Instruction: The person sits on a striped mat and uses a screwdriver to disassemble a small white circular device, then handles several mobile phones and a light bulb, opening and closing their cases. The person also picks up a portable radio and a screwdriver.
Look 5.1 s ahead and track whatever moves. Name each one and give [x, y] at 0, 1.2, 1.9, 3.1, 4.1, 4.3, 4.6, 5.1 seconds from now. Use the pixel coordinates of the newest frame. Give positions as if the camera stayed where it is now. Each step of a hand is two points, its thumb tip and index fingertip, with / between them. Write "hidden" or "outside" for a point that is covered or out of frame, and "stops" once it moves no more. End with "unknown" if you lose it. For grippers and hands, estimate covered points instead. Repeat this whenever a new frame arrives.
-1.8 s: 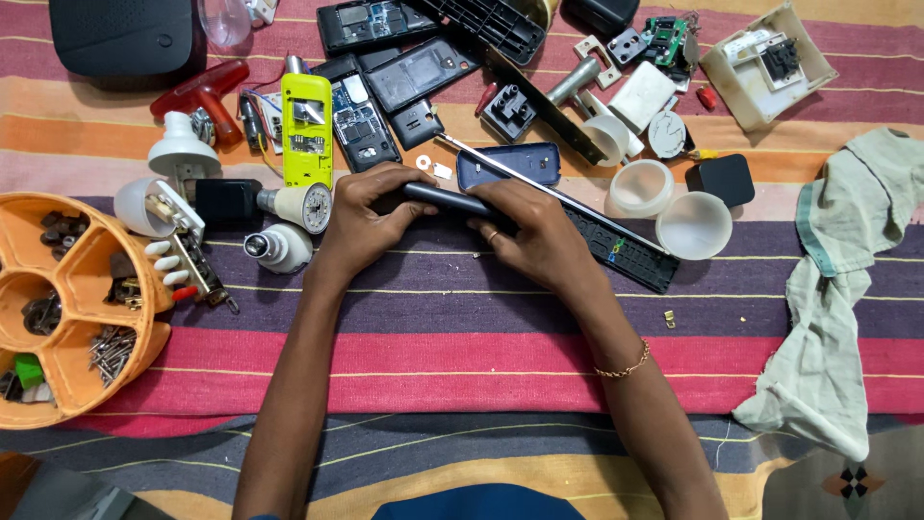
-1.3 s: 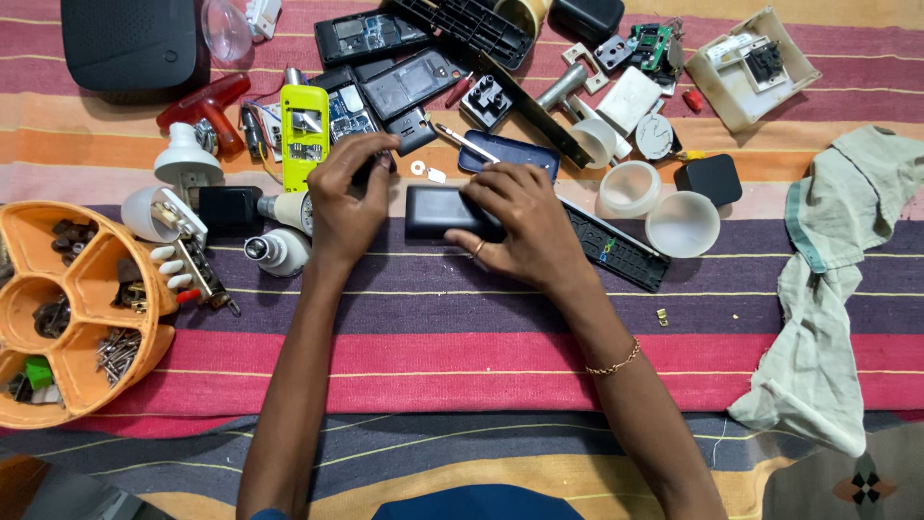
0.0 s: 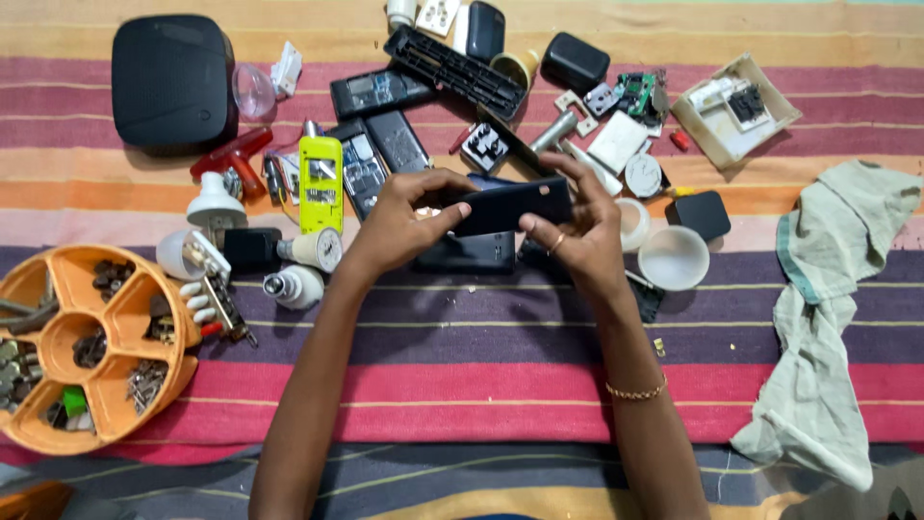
black Jio keypad phone: [381, 91] [493, 192] [505, 204] [468, 173] [511, 174] [512, 174] [510, 171] [502, 174]
smooth black phone back cover: [508, 207] [505, 213] [503, 210] [464, 175] [510, 176] [511, 176] [508, 174] [499, 176]
left hand: [465, 210]/[473, 190] [478, 181]/[484, 167] [500, 203]/[502, 169] [448, 163]/[452, 132] [459, 181]/[464, 158] [463, 184]/[470, 161] [469, 184]/[466, 152] [449, 174]/[455, 157]
right hand: [524, 220]/[541, 163] [527, 209]/[529, 186] [516, 208]/[524, 227] [494, 229]/[489, 217] [551, 196]/[555, 175] [554, 194]/[558, 172] [552, 195]/[558, 171] [535, 206]/[550, 164]

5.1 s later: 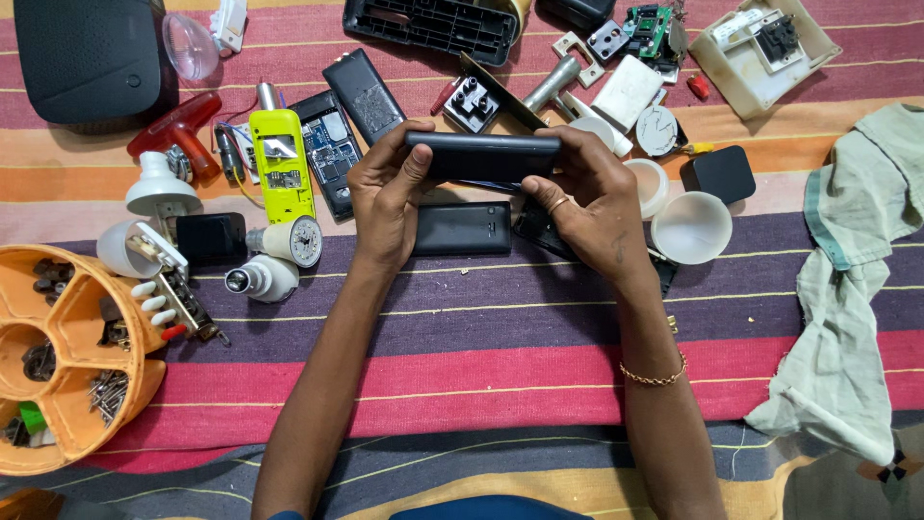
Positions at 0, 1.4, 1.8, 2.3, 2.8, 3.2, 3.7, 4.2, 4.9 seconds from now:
black Jio keypad phone: [482, 156] [493, 157] [490, 160] [495, 164] [501, 144] [512, 152] [500, 163] [501, 167] [493, 179]
smooth black phone back cover: [482, 152] [493, 150] [489, 153] [494, 157] [499, 138] [511, 147] [499, 159] [501, 163] [492, 177]
left hand: [423, 153]/[430, 131] [440, 158]/[448, 129] [437, 155]/[447, 129] [421, 151]/[451, 130] [439, 154]/[456, 139] [455, 169]/[460, 137] [447, 186]/[470, 149] [478, 185]/[475, 155] [493, 197]/[487, 170]
right hand: [525, 185]/[542, 134] [535, 184]/[548, 142] [554, 183]/[544, 146] [549, 181]/[549, 149] [540, 174]/[555, 143] [553, 166]/[560, 128] [543, 176]/[548, 139] [536, 180]/[539, 141] [523, 194]/[510, 166]

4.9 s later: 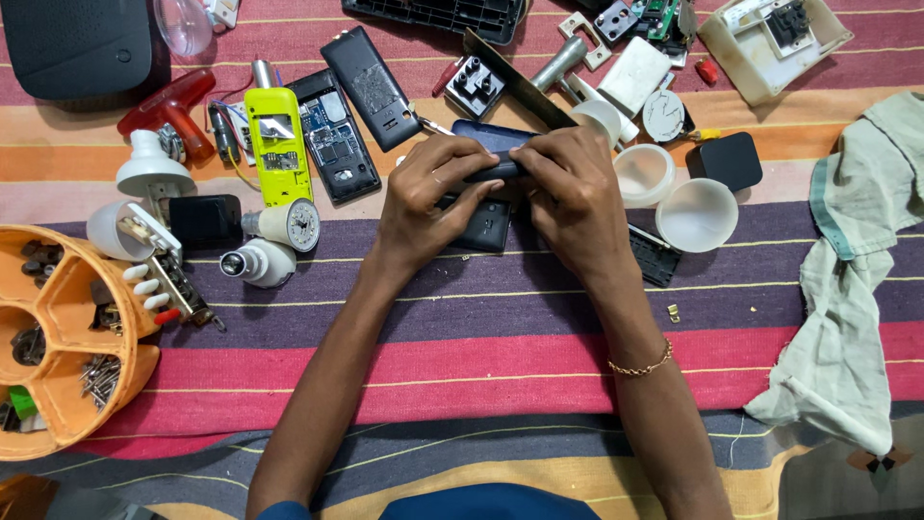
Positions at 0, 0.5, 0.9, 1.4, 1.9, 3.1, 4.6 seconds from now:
black Jio keypad phone: [498, 168] [493, 164] [515, 147] [493, 159] stops
black phone with exposed circuit board: [335, 137] [335, 137] [335, 137] [323, 119] [328, 133] [371, 119] [380, 140]
scratched black phone back cover: [371, 88] [371, 88] [371, 88] [371, 88] [366, 87] [432, 119] [404, 136]
left hand: [499, 186]/[493, 158] [464, 174]/[479, 146] [440, 136]/[434, 112] [372, 144]/[311, 91] [372, 147]/[322, 90] [390, 135]/[376, 124] [412, 132]/[438, 106]
right hand: [528, 183]/[517, 154] [518, 182]/[523, 143] [540, 153]/[559, 130] [510, 173]/[512, 152] [371, 142]/[386, 72] [449, 150]/[445, 99] [418, 197]/[430, 122]

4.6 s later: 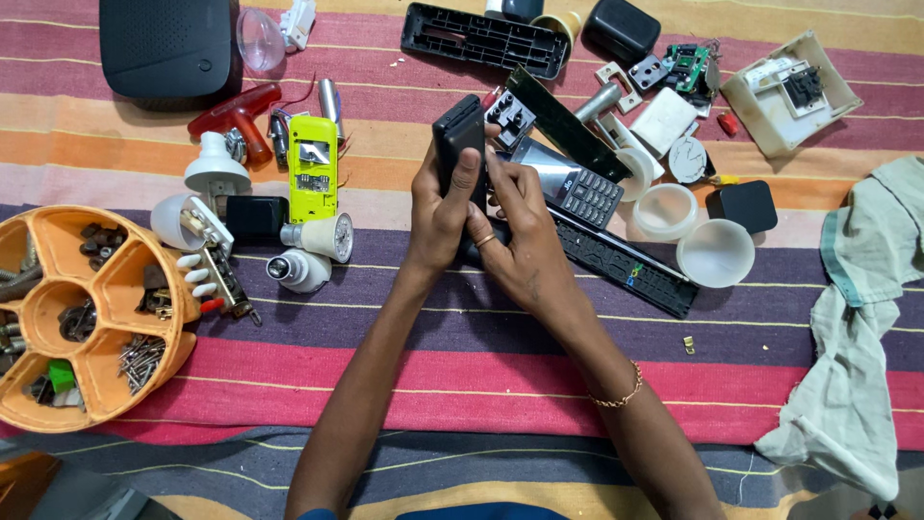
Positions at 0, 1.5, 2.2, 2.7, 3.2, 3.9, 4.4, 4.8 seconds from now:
black phone with exposed circuit board: [453, 156] [502, 183] [535, 188] [522, 192] [522, 190] [515, 187] [517, 174] [502, 148]
scratched black phone back cover: [466, 156] [501, 188] [532, 193] [519, 203] [520, 196] [513, 191] [516, 175] [501, 148]
left hand: [471, 153]/[491, 133] [489, 191]/[487, 164] [502, 216]/[504, 169] [509, 211]/[505, 176] [502, 208]/[503, 177] [489, 208]/[496, 182] [486, 201]/[494, 171] [497, 213]/[495, 171]
right hand: [466, 212]/[484, 146] [505, 205]/[517, 165] [532, 200]/[552, 159] [527, 204]/[531, 177] [525, 206]/[528, 175] [517, 211]/[524, 177] [520, 197]/[518, 168] [513, 211]/[518, 153]

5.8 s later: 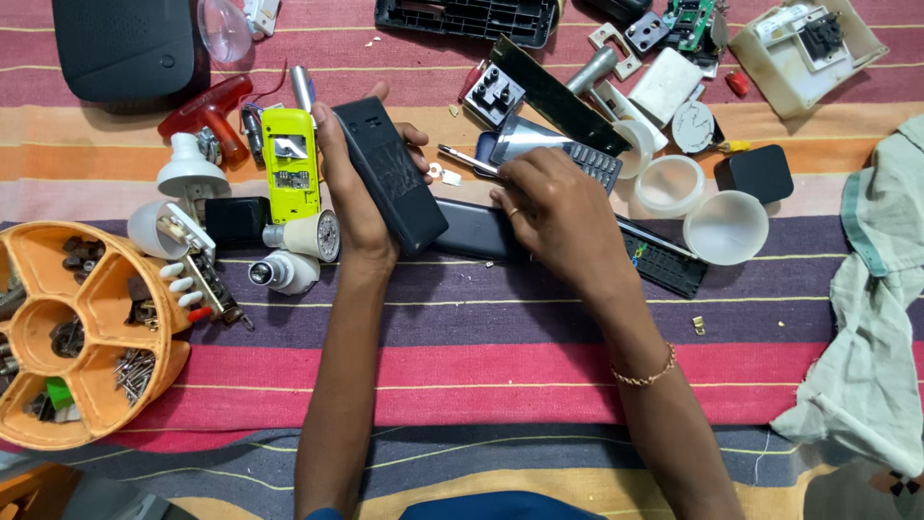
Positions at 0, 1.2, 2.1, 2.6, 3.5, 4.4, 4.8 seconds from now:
long metal screwdriver shaft: [498, 175] [534, 231] [522, 259] [521, 266] [538, 265] [539, 272] [494, 281]
left hand: [314, 117]/[384, 86] [289, 132]/[332, 124] [297, 126]/[338, 127] [284, 127]/[333, 126] [292, 137]/[338, 131] [308, 125]/[353, 124] [313, 122]/[352, 122]
right hand: [492, 196]/[498, 176] [486, 211]/[473, 182] [458, 216]/[441, 194] [457, 236]/[426, 208] [462, 232]/[438, 205] [458, 237]/[434, 204] [447, 250]/[422, 202]

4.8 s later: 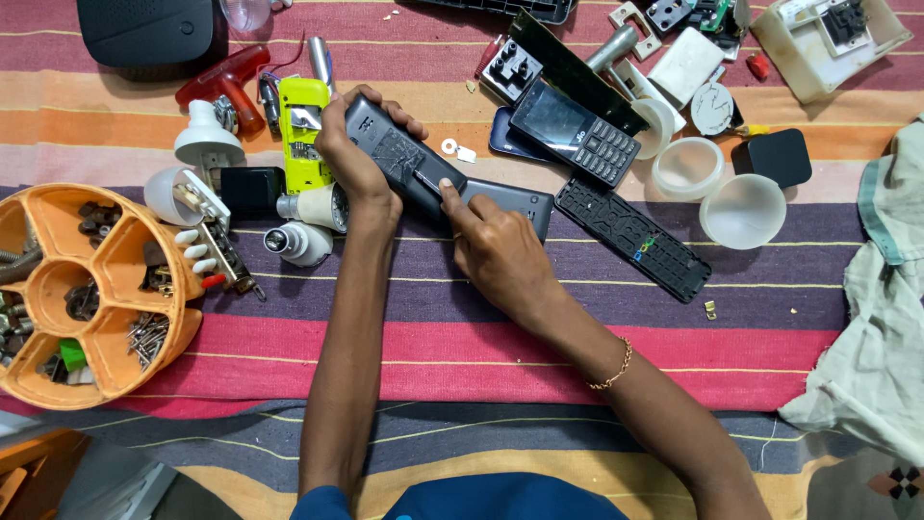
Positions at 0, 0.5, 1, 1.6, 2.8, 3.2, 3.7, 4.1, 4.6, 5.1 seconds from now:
black phone with exposed circuit board: [404, 156] [411, 159] [446, 184] [460, 196] [442, 134] [445, 134] stops
scratched black phone back cover: [404, 156] [411, 159] [446, 184] [460, 196] [442, 134] [445, 134] stops
long metal screwdriver shaft: [513, 263] [514, 253] [564, 228] [586, 226] [570, 230] [560, 228] [554, 236] [562, 247] [561, 249] [543, 238]
left hand: [334, 98]/[373, 99] [349, 94]/[397, 103] [406, 89]/[419, 100] [457, 210]/[425, 123] [421, 139]/[406, 106] [422, 140]/[413, 109] [415, 140]/[409, 103] [422, 140]/[405, 89] [439, 147]/[409, 87] [427, 139]/[405, 82]
right hand: [463, 233]/[441, 183] [456, 215]/[436, 169] [498, 172]/[499, 157] [523, 170]/[525, 161] [496, 196]/[469, 168] [493, 187]/[471, 158] [487, 196]/[464, 152] [495, 209]/[473, 170] [491, 213]/[474, 168] [486, 200]/[472, 152]

